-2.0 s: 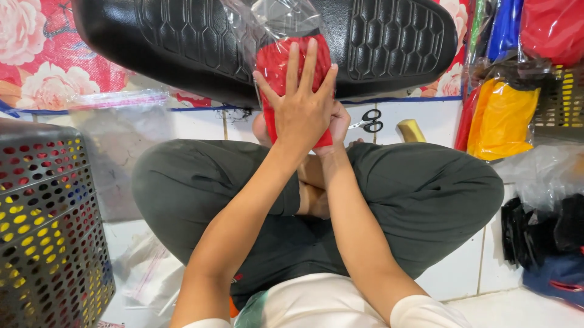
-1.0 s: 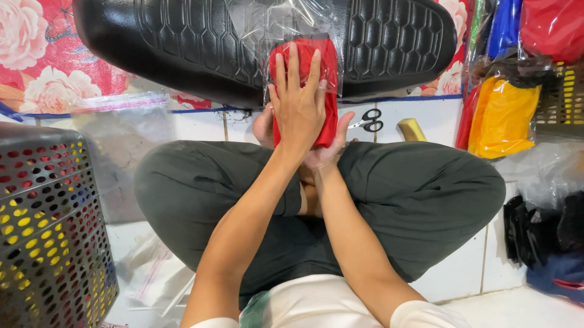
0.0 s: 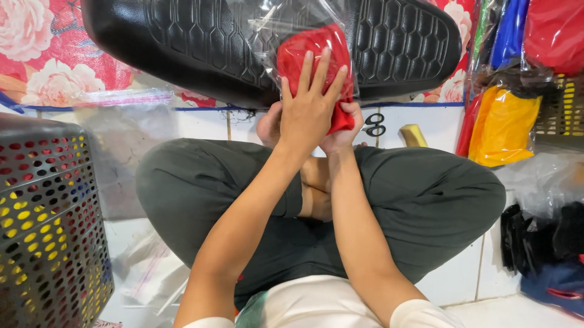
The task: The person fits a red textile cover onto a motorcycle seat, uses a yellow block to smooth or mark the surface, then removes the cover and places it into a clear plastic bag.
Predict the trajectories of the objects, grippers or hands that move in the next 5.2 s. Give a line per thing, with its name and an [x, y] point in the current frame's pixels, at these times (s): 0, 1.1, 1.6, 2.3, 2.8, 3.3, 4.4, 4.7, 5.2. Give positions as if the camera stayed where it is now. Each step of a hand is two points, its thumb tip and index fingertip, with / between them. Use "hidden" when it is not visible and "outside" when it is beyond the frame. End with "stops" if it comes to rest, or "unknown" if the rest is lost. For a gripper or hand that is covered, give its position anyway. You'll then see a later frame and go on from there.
red seat cover in a clear plastic bag: [314, 67] [297, 54] [298, 59] [299, 59] [296, 54] [293, 51] [286, 44] stops
left hand: [331, 99]/[342, 66] [346, 112]/[351, 86] [298, 100]/[281, 98] [311, 117]/[286, 99] [310, 107]/[284, 82] [285, 126]/[259, 87] [282, 120]/[259, 92] [282, 121]/[259, 93] [275, 109]/[270, 98]
right hand: [346, 105]/[335, 91] [342, 81]/[323, 74] [344, 61]/[323, 58] [391, 114]/[386, 103] [349, 104]/[356, 91] [358, 101]/[363, 90] [262, 35]/outside [260, 37]/outside [267, 48]/outside

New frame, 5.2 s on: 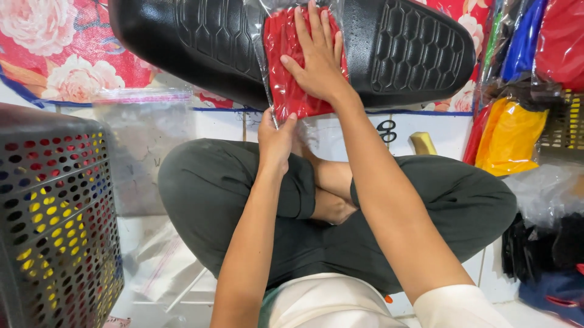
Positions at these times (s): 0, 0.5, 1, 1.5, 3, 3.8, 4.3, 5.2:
red seat cover in a clear plastic bag: [304, 58] [303, 54] [334, 21] [311, 59] [356, 218] [476, 197] [542, 154] [535, 143]
left hand: [292, 118]/[286, 106] [297, 115]/[280, 100] [315, 44]/[291, 10] [315, 126]/[303, 110] [341, 214]/[349, 201] [406, 110]/[400, 98] [258, 117]/[256, 98] [255, 125]/[245, 106]
right hand: [285, 59]/[298, 12] [350, 119]/[374, 99] [403, 36]/[400, 44] [377, 80]/[381, 77] [413, 161]/[420, 134] [579, 224]/[567, 191] [562, 176]/[549, 167] [529, 133]/[551, 121]

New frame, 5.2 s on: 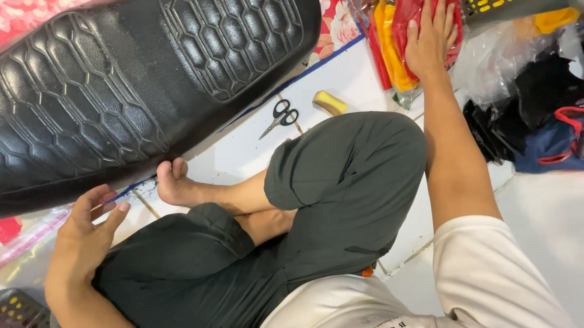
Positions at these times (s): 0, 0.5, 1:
left hand: [124, 208]/[107, 192] [123, 209]/[107, 189] [49, 269]/[76, 254]
right hand: [414, 23]/outside [426, 15]/outside [296, 122]/[285, 97]

